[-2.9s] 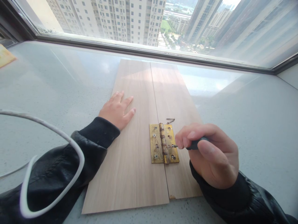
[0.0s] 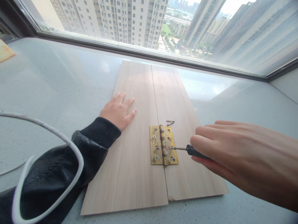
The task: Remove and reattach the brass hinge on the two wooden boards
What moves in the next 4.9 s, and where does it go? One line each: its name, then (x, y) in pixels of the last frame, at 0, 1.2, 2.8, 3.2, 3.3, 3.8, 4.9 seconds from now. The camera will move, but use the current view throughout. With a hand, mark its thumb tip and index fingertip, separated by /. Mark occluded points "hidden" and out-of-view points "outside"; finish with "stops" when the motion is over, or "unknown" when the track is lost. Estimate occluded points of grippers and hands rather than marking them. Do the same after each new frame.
right hand: (196, 162)/(215, 161) (191, 156)/(207, 159) (193, 149)/(223, 158) (195, 157)/(211, 162) (187, 154)/(213, 156) (196, 156)/(211, 163) (193, 151)/(216, 162)

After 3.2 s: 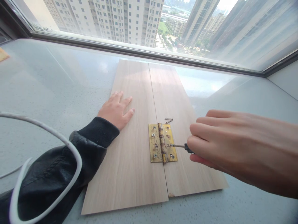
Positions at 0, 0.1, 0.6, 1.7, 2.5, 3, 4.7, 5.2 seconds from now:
right hand: (193, 152)/(208, 157) (185, 149)/(210, 151) (193, 152)/(208, 158) (191, 147)/(213, 157) (193, 152)/(210, 157) (191, 148)/(209, 156) (188, 147)/(205, 151) (188, 148)/(197, 146)

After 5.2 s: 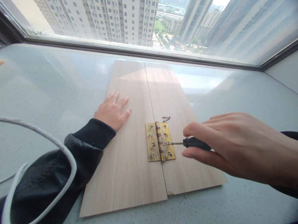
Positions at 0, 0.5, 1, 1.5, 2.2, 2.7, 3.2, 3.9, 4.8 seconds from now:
black-handled screwdriver: (189, 142) (189, 134) (193, 145) (196, 147) (190, 143) (187, 146) (188, 117) (205, 113) (206, 171)
small metal screw: (168, 143) (169, 143) (169, 143) (170, 143) (170, 143) (172, 146) (169, 117) stops
left hand: (129, 109)/(126, 98) (130, 110)/(128, 100) (139, 138)/(131, 149) (138, 133)/(130, 143) stops
right hand: (184, 146)/(194, 143) (185, 147)/(180, 142) (190, 148)/(183, 144) (200, 152)/(190, 143) (176, 145)/(184, 147) (177, 143)/(176, 145) (174, 115)/(173, 116) (201, 115)/(199, 103) (224, 184)/(205, 193)

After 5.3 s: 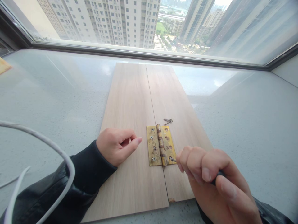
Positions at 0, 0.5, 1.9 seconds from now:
black-handled screwdriver: (207, 175) (198, 183) (195, 175)
right hand: (218, 176)/(209, 185) (209, 195)/(189, 188) (198, 195)/(194, 194)

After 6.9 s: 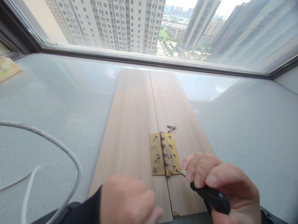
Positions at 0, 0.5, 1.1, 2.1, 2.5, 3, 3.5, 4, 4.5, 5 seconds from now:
black-handled screwdriver: (201, 190) (205, 186) (208, 194) (205, 191) (210, 201) (207, 199) (207, 187) (205, 197) (205, 192) (209, 188)
left hand: (153, 201)/(141, 211) (118, 135)/(115, 135) (113, 134)/(108, 145) (117, 136)/(106, 147) stops
right hand: outside/(211, 190) (239, 207)/(201, 201) outside/(198, 199) outside/(208, 186) outside outside/(200, 198) (243, 217)/(208, 190) (231, 202)/(191, 209) outside/(204, 196) (251, 193)/(212, 207)

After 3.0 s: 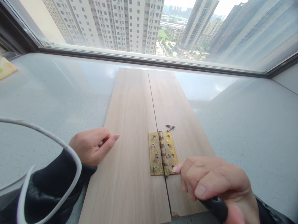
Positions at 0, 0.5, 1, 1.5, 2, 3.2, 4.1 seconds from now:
black-handled screwdriver: (206, 199) (205, 186) (204, 198) (203, 192) (208, 188) (206, 191) (205, 182)
right hand: outside/(198, 199) (242, 218)/(207, 190) (230, 202)/(189, 210) unknown

